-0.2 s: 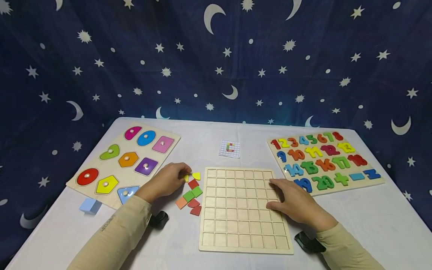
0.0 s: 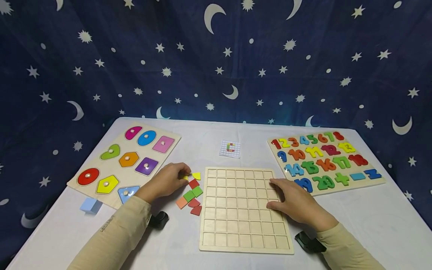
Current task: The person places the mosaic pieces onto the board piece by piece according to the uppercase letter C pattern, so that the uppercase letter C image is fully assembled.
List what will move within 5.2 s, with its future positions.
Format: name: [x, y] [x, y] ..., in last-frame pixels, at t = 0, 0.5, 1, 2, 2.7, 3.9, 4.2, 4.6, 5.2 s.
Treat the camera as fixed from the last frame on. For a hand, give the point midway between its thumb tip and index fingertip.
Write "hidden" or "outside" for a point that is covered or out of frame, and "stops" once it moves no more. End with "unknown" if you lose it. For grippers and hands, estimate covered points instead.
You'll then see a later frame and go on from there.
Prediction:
yellow quarter-circle tile: [186, 178] [183, 177] [182, 177] [186, 176] [207, 177] [223, 180] stops
left hand: [189, 179] [184, 177] [184, 176] [188, 176] [210, 178] [224, 180] [226, 179] [226, 181] [220, 181]
right hand: [270, 194] [269, 193] [270, 193] [269, 200] [267, 200] [260, 198] stops

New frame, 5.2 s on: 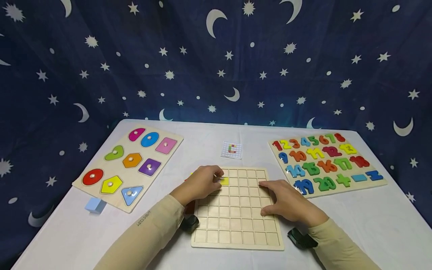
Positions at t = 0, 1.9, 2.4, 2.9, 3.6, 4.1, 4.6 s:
green square tile: hidden [192, 188] [192, 187] [197, 187] [213, 188] [221, 190] [224, 190]
left hand: [222, 182] [192, 190] [192, 189] [197, 187] [214, 188] [222, 190] [225, 190]

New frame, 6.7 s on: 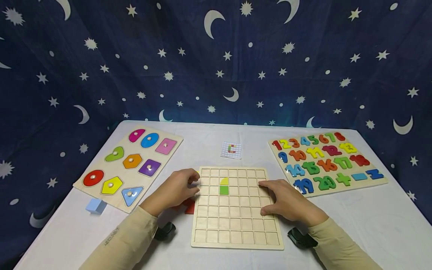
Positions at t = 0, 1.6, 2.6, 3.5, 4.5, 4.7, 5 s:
green square tile: hidden [182, 194] [184, 191] [201, 192] [217, 198] [219, 199] [221, 199]
left hand: [199, 186] [182, 194] [182, 192] [200, 193] [216, 198] stops

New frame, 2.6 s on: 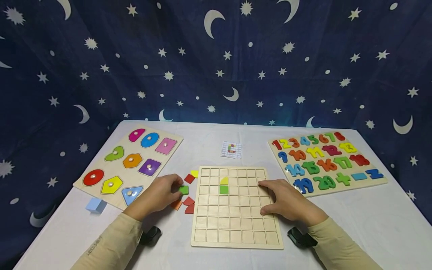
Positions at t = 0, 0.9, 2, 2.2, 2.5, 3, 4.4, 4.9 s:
green square tile: [184, 191] [200, 192] [216, 198] [218, 199] [221, 199] [222, 199] stops
left hand: [182, 191] [200, 192] [216, 197] [217, 198] [219, 199] [220, 200] stops

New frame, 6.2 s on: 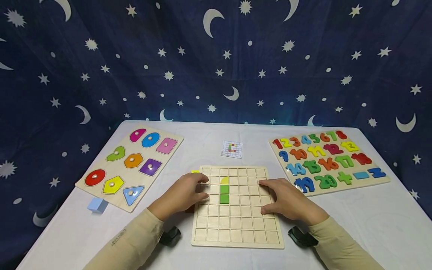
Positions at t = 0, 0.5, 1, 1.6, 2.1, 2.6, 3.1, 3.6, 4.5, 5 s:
left hand: [209, 190] [194, 181] [192, 180] [195, 177] [196, 177] [194, 180] [192, 182] [190, 185] [192, 193] [191, 196]

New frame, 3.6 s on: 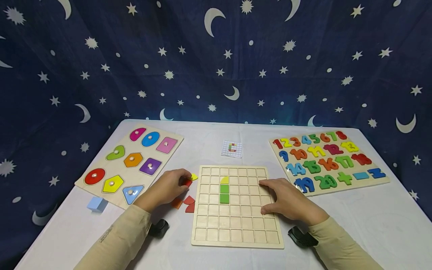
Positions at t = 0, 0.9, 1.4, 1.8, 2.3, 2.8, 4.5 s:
red quarter-circle tile: [189, 200] [190, 198] [190, 196] [191, 196] [192, 194] [202, 197] [225, 209]
left hand: [190, 184] [192, 192] [191, 195] [192, 196] [194, 196] [205, 199] [226, 208]

